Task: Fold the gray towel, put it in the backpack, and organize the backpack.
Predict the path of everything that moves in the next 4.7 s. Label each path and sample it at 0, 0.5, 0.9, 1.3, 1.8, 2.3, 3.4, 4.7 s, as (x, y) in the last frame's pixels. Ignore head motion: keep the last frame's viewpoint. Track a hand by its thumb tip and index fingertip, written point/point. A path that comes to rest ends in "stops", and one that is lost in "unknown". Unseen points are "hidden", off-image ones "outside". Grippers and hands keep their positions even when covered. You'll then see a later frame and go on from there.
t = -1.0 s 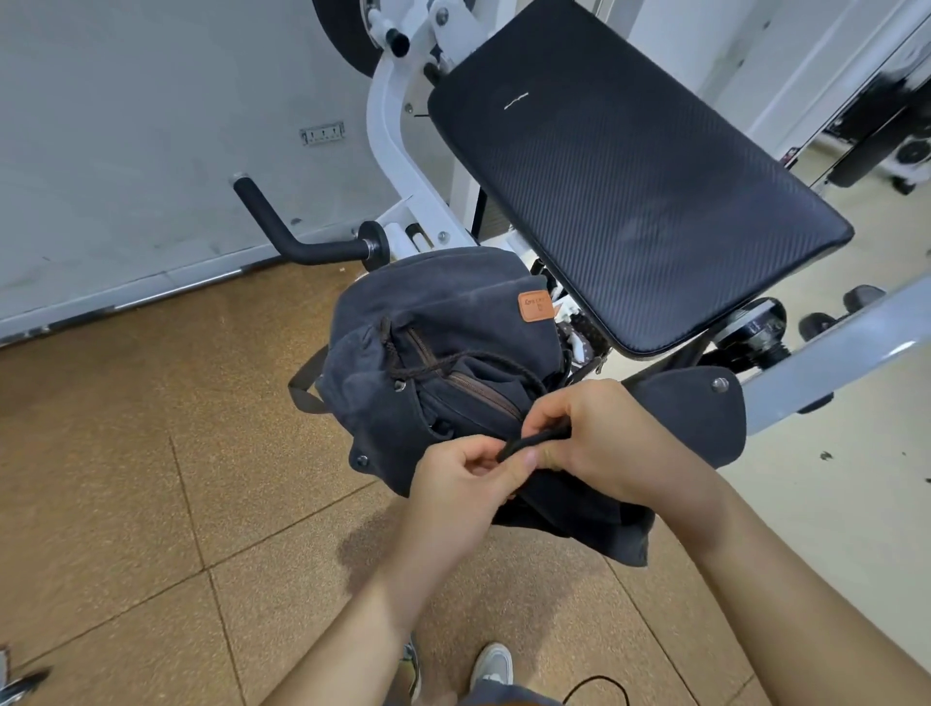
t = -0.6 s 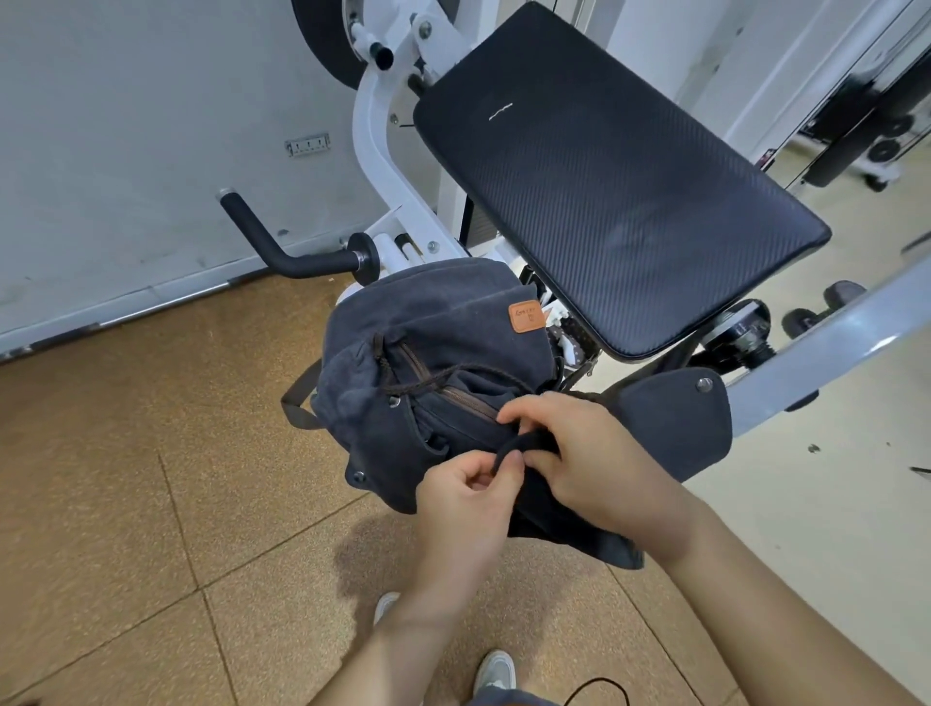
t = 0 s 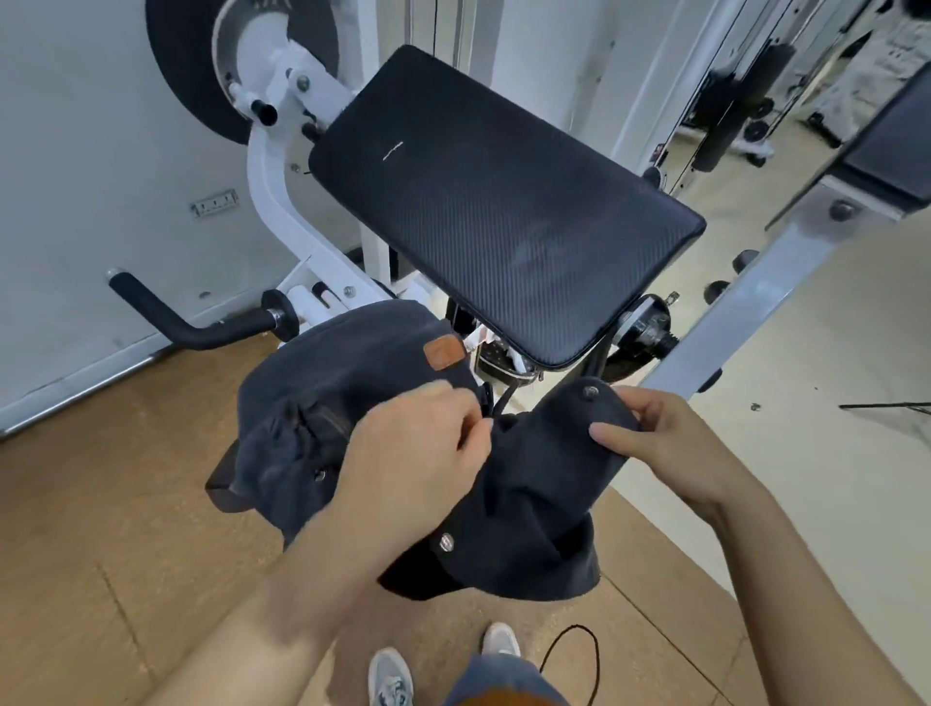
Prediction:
dark gray canvas backpack: (429, 454) (457, 445) (457, 424) (447, 432) (459, 408) (450, 428) (445, 425) (441, 424)
left hand: (485, 411)/(467, 434) (412, 346)/(405, 344) (414, 317)/(427, 303) (433, 376)/(430, 383) (492, 321)/(487, 317) (429, 368)/(449, 346) (467, 352)/(485, 328) (495, 348)/(471, 361)
right hand: (590, 430)/(572, 411) (613, 411)/(606, 433) (568, 330)/(562, 345) (502, 388)/(501, 395) (505, 375)/(510, 389) (521, 422)/(510, 442) (488, 347)/(475, 357) (491, 345)/(494, 337)

